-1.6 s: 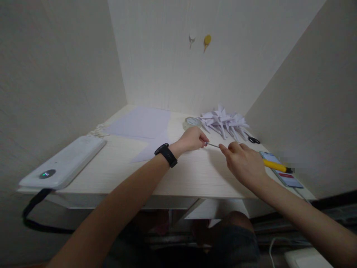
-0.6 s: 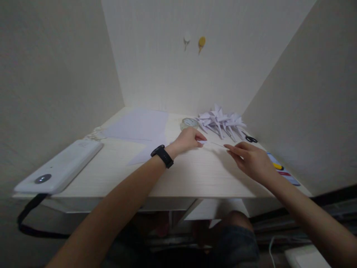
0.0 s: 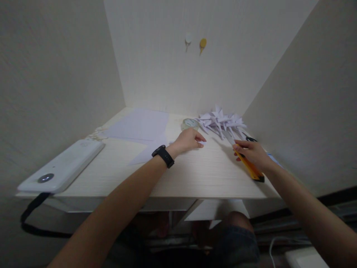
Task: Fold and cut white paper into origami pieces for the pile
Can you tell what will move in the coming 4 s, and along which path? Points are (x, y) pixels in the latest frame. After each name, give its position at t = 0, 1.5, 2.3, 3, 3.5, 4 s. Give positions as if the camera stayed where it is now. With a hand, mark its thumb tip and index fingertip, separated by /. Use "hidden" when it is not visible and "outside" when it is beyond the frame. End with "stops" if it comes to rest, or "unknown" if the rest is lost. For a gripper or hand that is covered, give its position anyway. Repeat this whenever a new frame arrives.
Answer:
yellow utility knife: (247, 163) (231, 151) (232, 154) (263, 172) stops
folded white paper triangle: (145, 154) (145, 154) (159, 154) (196, 160) (192, 162) (192, 162)
left hand: (202, 147)/(205, 141) (201, 145)/(204, 145) (161, 143)/(152, 147) (187, 155)/(180, 157) (176, 152)/(172, 153) (177, 153)/(172, 153)
right hand: (233, 146)/(229, 143) (230, 152)/(230, 151) (230, 155)/(228, 154) (205, 149)/(206, 148) (212, 154)/(211, 154) (209, 145)/(207, 147)

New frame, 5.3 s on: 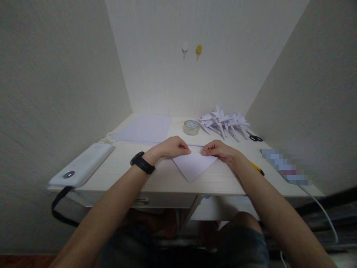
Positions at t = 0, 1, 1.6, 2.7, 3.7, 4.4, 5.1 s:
folded white paper triangle: (192, 165) (192, 171) (197, 171) (196, 154) (203, 147) (194, 134) (196, 135)
left hand: (189, 153)/(187, 155) (186, 161)/(187, 161) (192, 162)/(192, 162) (191, 147)/(187, 151) (191, 145)/(188, 131) (191, 145)/(188, 132) (189, 139)/(189, 130)
right hand: (202, 156)/(203, 156) (211, 163)/(210, 164) (207, 164)/(208, 167) (199, 137)/(198, 139) (208, 132)/(209, 135) (201, 138)/(202, 138) (204, 136)/(208, 140)

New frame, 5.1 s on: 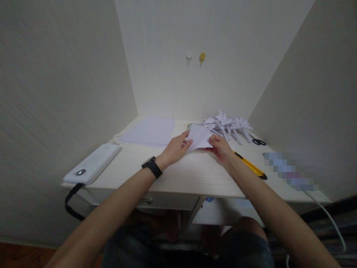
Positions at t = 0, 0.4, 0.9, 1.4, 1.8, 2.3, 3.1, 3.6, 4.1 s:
folded white paper triangle: (199, 138) (195, 145) (193, 141) (197, 136) (203, 129) (205, 126) (201, 136) (191, 142) (192, 142)
left hand: (192, 141)/(192, 133) (186, 137)/(187, 135) (178, 133)/(179, 127) (180, 134)/(182, 131) (183, 130)/(182, 132) (184, 132)/(182, 133) (189, 142)/(188, 143) (190, 140)/(188, 139) (186, 134)/(184, 130)
right hand: (207, 139)/(210, 143) (206, 147)/(209, 142) (210, 149)/(206, 137) (217, 138)/(213, 134) (220, 131)/(220, 135) (221, 132)/(222, 132) (215, 136)/(220, 136) (207, 140)/(210, 133) (190, 140)/(194, 135)

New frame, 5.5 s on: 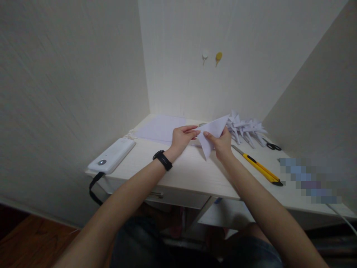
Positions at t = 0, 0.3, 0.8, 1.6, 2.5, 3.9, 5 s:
folded white paper triangle: (211, 133) (211, 133) (212, 133) (212, 133) (208, 141) (209, 136) (210, 139)
left hand: (201, 132)/(198, 127) (201, 131)/(199, 128) (201, 130)/(199, 129) (202, 131)/(200, 130) (202, 133)/(205, 129) stops
right hand: (204, 132)/(214, 126) (205, 132)/(215, 126) (205, 132)/(216, 126) (205, 133)/(214, 126) (203, 135)/(207, 129) (221, 110)/(220, 113) (223, 113)/(223, 114)

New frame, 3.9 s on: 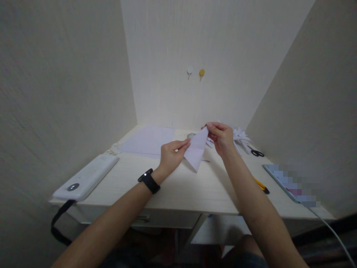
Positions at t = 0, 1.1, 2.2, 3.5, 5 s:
folded white paper triangle: (197, 150) (198, 153) (197, 156) (196, 154) (187, 149)
left hand: (189, 144)/(192, 140) (190, 146)/(194, 143) (189, 147)/(192, 144) (188, 146)/(188, 142) (181, 138)/(182, 139)
right hand: (207, 124)/(207, 126) (209, 126)/(210, 127) (211, 128)/(213, 130) (198, 135)/(201, 139) (190, 144)/(194, 149)

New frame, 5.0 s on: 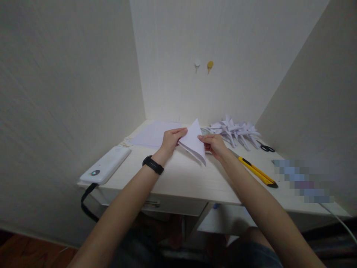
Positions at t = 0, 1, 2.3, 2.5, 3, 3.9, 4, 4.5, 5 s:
folded white paper triangle: (194, 141) (197, 174) (186, 146) (185, 146) (182, 147) (175, 144) (175, 144) (175, 141) (182, 149)
left hand: (189, 131)/(189, 132) (189, 156)/(187, 150) (188, 133)/(185, 137) (189, 136)/(181, 140) (185, 136)/(177, 139) (179, 134)/(172, 136) (178, 133)/(171, 135) (176, 129)/(171, 133) (186, 138)/(183, 137)
right hand: (197, 137)/(201, 142) (194, 166)/(204, 167) (191, 143)/(196, 149) (190, 145)/(195, 150) (187, 153)/(193, 156) (187, 157)/(191, 163) (188, 157)/(191, 162) (193, 147)/(192, 148) (190, 146)/(191, 146)

